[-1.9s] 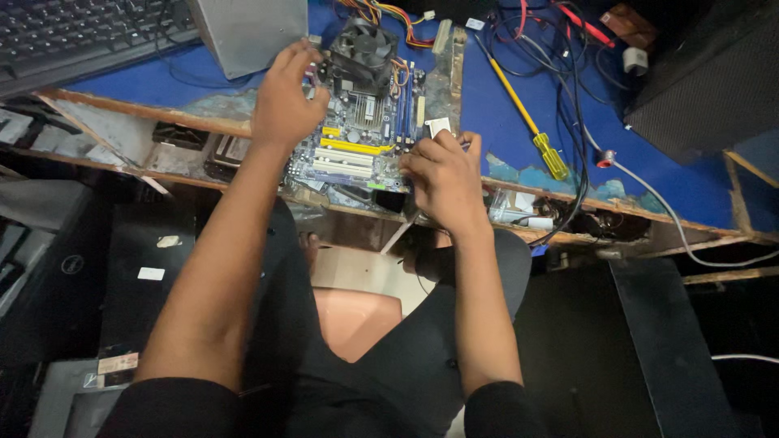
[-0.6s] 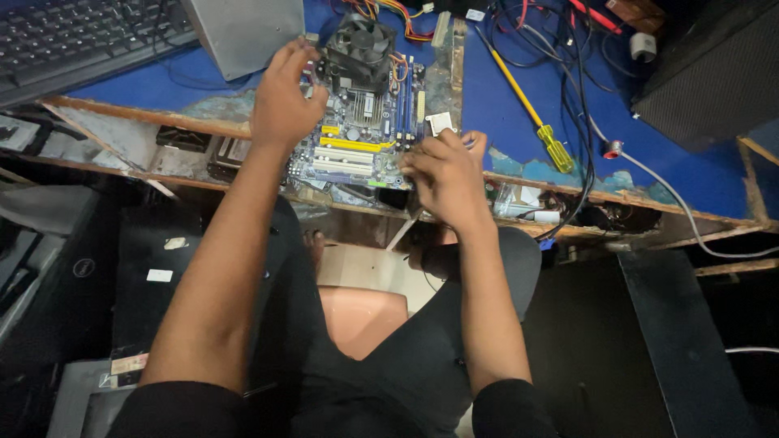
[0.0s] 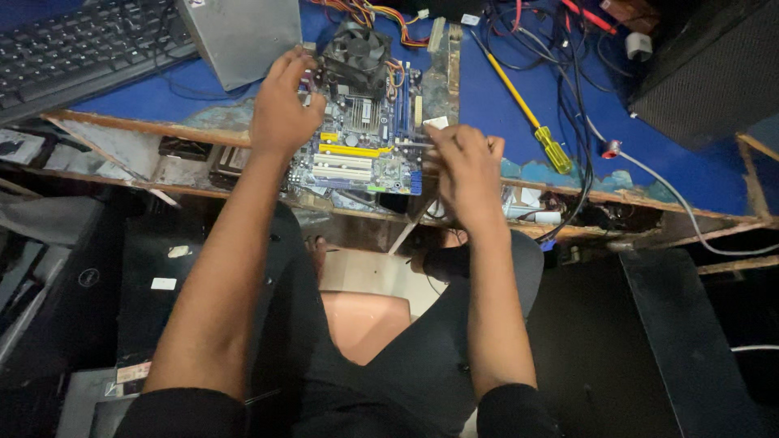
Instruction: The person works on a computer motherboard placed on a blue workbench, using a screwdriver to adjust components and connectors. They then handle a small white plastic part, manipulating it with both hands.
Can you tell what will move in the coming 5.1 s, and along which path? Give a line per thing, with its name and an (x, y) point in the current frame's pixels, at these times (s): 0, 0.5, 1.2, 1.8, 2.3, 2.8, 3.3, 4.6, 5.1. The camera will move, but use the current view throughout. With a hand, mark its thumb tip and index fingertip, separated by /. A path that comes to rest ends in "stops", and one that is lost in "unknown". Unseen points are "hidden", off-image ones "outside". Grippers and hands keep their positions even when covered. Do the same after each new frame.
metal tweezers: (420, 146) (438, 144) (446, 171) (446, 167) (441, 173) (441, 175) (430, 184) (434, 175) (442, 163)
right hand: (445, 160)/(428, 129) (420, 151)/(425, 154) (418, 176)/(423, 170) (417, 172)/(423, 169) (413, 178)/(418, 175) (413, 176)/(417, 176) (405, 183)/(410, 184) (408, 176)/(414, 177) (423, 168)/(430, 167)

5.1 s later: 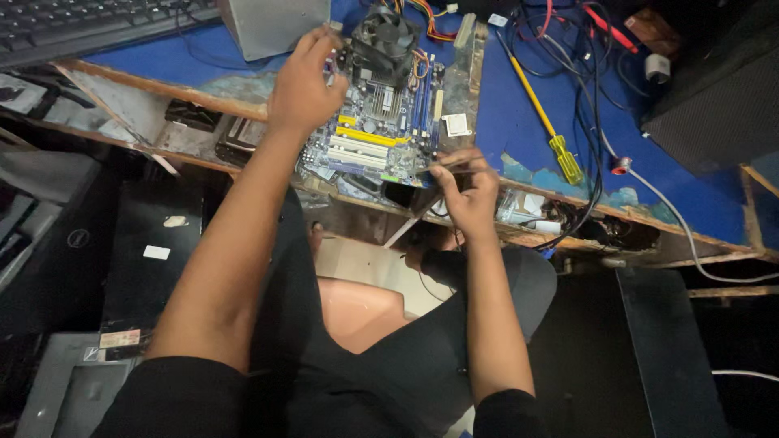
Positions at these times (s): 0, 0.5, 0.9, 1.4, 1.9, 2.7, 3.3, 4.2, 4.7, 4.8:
metal tweezers: (454, 163) (431, 143) (461, 121) (443, 118) (431, 111) (430, 111) (421, 113) (427, 111) stops
right hand: (434, 166)/(442, 166) (405, 161)/(409, 159) (433, 138)/(436, 128) (421, 139)/(425, 127) (416, 140)/(417, 134) (418, 138)/(418, 133) (412, 144)/(412, 140) (411, 138)/(429, 154) (410, 143)/(419, 154) (417, 136)/(418, 145)

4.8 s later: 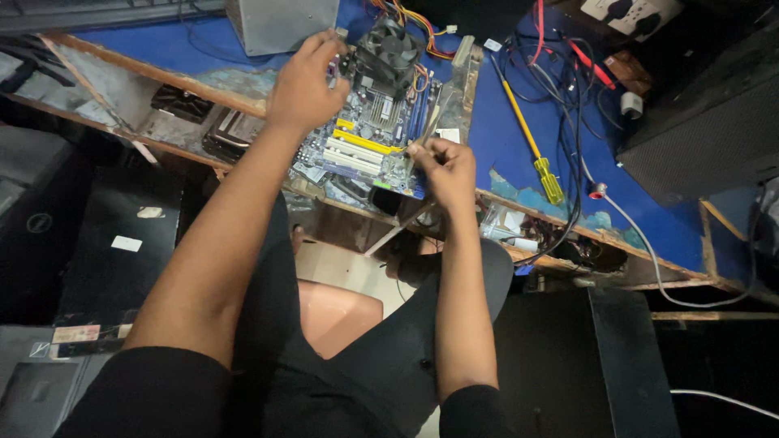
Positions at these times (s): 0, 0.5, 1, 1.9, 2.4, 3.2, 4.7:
metal tweezers: (427, 124) (453, 123) (430, 120) (437, 165) (434, 157) (423, 141) (419, 143)
right hand: (413, 148)/(414, 156) (429, 147)/(425, 143) (412, 150)/(416, 140) (417, 170)/(423, 170) (414, 168)/(421, 164) (403, 157)/(408, 152) (401, 158)/(410, 155)

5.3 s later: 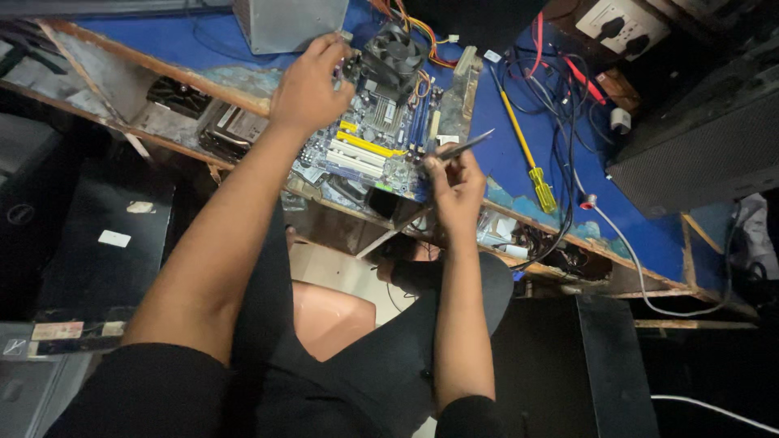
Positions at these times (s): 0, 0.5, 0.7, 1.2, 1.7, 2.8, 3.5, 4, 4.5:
metal tweezers: (460, 148) (435, 157) (428, 153) (507, 155) (548, 183) (516, 139) (441, 143) (510, 127) (504, 140)
left hand: (347, 84)/(347, 52) (346, 84)/(348, 54) (349, 83)/(349, 53) (347, 76)/(348, 35) outside (357, 55)/(354, 20) (354, 56)/(350, 34) (352, 55)/(348, 39) (355, 65)/(348, 39)
right hand: (431, 160)/(437, 154) (417, 163)/(423, 164) (412, 162)/(426, 170) (477, 157)/(487, 146) (500, 196)/(511, 175) (496, 142)/(480, 144) (427, 143)/(442, 133) (484, 140)/(497, 128) (489, 146)/(493, 156)

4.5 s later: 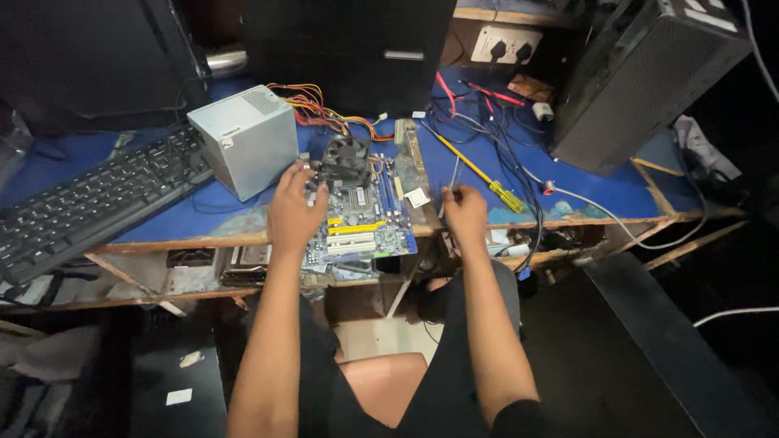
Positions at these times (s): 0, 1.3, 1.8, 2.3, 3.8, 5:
metal tweezers: (453, 179) (416, 185) (390, 180) (387, 183) (386, 193) (389, 193)
small white square part: (417, 197) (422, 197) (391, 195) (388, 198) (377, 182) (387, 191)
left hand: (323, 186)/(310, 172) (378, 214)/(380, 198) (384, 218)/(383, 180) (385, 215)/(379, 191) (366, 196)/(358, 206) (383, 206)/(374, 178)
right hand: (444, 189)/(451, 193) (416, 205)/(427, 193) (389, 200)/(383, 201) stops

